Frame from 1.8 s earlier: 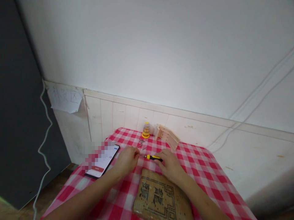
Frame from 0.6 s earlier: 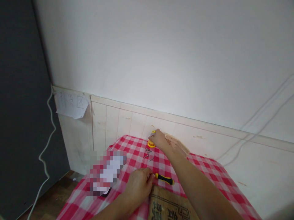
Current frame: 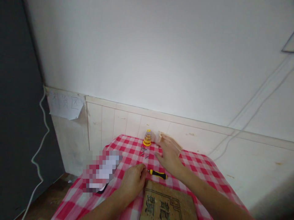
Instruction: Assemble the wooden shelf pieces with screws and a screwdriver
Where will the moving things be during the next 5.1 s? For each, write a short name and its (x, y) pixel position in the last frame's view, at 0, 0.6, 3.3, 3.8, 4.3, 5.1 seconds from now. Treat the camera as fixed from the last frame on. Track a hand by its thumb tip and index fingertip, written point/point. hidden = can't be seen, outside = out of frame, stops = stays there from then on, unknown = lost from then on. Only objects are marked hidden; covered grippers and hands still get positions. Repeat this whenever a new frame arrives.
yellow and black screwdriver handle: (157, 174) (157, 174) (157, 174) (157, 174) (157, 174) (161, 168)
left hand: (144, 169)/(146, 174) (156, 177)/(154, 177) (142, 167)/(143, 167) (142, 168)/(143, 168) (142, 167)/(143, 166) (142, 162)/(143, 166)
right hand: (157, 151)/(156, 145) (188, 202)/(187, 197) unknown

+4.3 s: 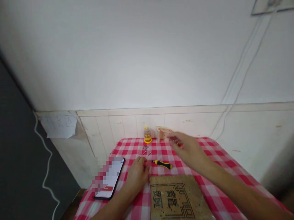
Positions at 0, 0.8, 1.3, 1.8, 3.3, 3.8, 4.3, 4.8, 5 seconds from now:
yellow and black screwdriver handle: (162, 164) (164, 160) (166, 159) (163, 161) (160, 161) (158, 163) (161, 164) stops
smartphone with red back: (110, 178) (110, 178) (110, 178) (110, 178) (110, 178) (110, 178) (115, 174) (109, 175) (105, 171)
small metal screwdriver bit: hidden hidden (149, 160) (154, 162) hidden hidden hidden (144, 163) (144, 163)
left hand: (146, 164)/(148, 163) (145, 160)/(147, 163) (151, 158)/(151, 159) (155, 161)/(154, 164) (144, 162)/(147, 165) (144, 164)/(144, 161) (121, 173)/(111, 162) (118, 169)/(111, 164) (115, 161)/(110, 171)
right hand: (168, 142)/(166, 138) (168, 162)/(164, 161) (168, 162)/(163, 160) (168, 162)/(162, 163) (163, 162)/(163, 164) (158, 158)/(159, 155) (163, 155)/(162, 151) (164, 159)/(163, 157) (165, 159)/(163, 156)

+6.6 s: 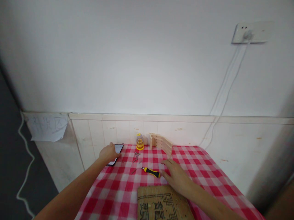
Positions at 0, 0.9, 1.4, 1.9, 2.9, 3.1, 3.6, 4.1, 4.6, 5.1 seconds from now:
yellow screwdriver bit holder: (140, 145) (139, 147) (140, 147) (158, 163) (154, 167) (157, 171) (164, 173) (162, 175) (162, 175) (161, 172)
clear plastic cover with yellow tip: (140, 139) (139, 139) (142, 140) (168, 156) (165, 168) (167, 167) (169, 165) (168, 167) (168, 167) (169, 164)
left hand: (119, 154)/(113, 147) (134, 151)/(135, 149) (128, 150)/(130, 147) (154, 163)/(155, 157) (151, 168)/(150, 161) (158, 177)/(157, 168) (174, 184)/(166, 171) (171, 190)/(169, 177) (171, 191)/(169, 179) (168, 185)/(161, 168)
right hand: (162, 169)/(160, 164) (140, 141)/(142, 136) (140, 141)/(142, 137) (167, 153)/(167, 155) (164, 174)/(163, 159) (163, 167)/(165, 163) (163, 157)/(169, 166) (164, 161)/(169, 169) (164, 162)/(168, 169) (168, 158)/(166, 160)

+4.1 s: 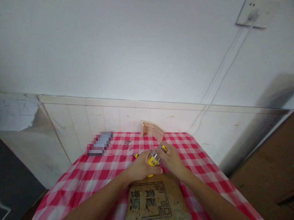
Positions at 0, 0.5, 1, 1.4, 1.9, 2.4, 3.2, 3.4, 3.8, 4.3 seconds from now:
clear plastic cover with yellow tip: (160, 152) (160, 152) (161, 149) (161, 149) (160, 148) (160, 148) (160, 148) (158, 145) (161, 147) (165, 143)
left hand: (162, 172)/(160, 161) (162, 174)/(160, 163) (159, 168)/(152, 153) (158, 168)/(151, 154) (158, 169)/(151, 154) (158, 169)/(150, 154) (160, 170)/(153, 156) (158, 167)/(151, 154) (161, 170)/(157, 158) (158, 165)/(151, 154)
right hand: (156, 147)/(161, 154) (156, 148)/(159, 154) (160, 144)/(158, 146) (156, 147)/(159, 143) (155, 151)/(158, 145) (155, 155)/(157, 135) (156, 154)/(158, 137) (152, 148)/(157, 140) (161, 155)/(159, 136) (160, 153)/(161, 136)

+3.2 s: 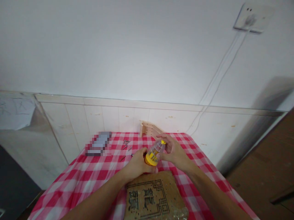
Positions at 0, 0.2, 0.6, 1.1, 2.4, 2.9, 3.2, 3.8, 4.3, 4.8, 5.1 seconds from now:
yellow screwdriver bit holder: (152, 158) (151, 156) (153, 158) (152, 156) (133, 158) (131, 151) (131, 154) stops
clear plastic cover with yellow tip: (158, 148) (157, 145) (160, 147) (164, 143) (160, 149) stops
left hand: (158, 170)/(151, 156) (157, 167)/(150, 155) (159, 170)/(156, 158) (156, 165)/(149, 154) (143, 163)/(134, 152) (136, 155)/(135, 151) (137, 156)/(132, 150) (137, 155)/(132, 151) (138, 155)/(132, 148) stops
right hand: (155, 154)/(157, 137) (151, 148)/(156, 140) (159, 155)/(158, 136) (159, 153)/(160, 136) (163, 138)/(163, 135) (141, 157)/(139, 160) (144, 152)/(144, 156) (161, 173)/(160, 168) (159, 156)/(160, 162) stops

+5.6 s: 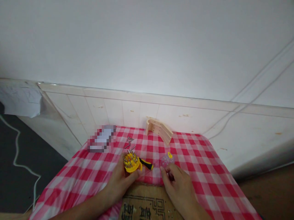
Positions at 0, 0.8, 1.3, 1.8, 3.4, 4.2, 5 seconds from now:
yellow screwdriver bit holder: (132, 163) (133, 159) (133, 160) (134, 159) (137, 163) (136, 167) (137, 166)
right hand: (164, 166)/(166, 175) (163, 169)/(166, 180) (163, 169)/(166, 180) (172, 158)/(177, 168) (174, 210)/(170, 216) (143, 178)/(140, 177) (151, 173)/(149, 177)

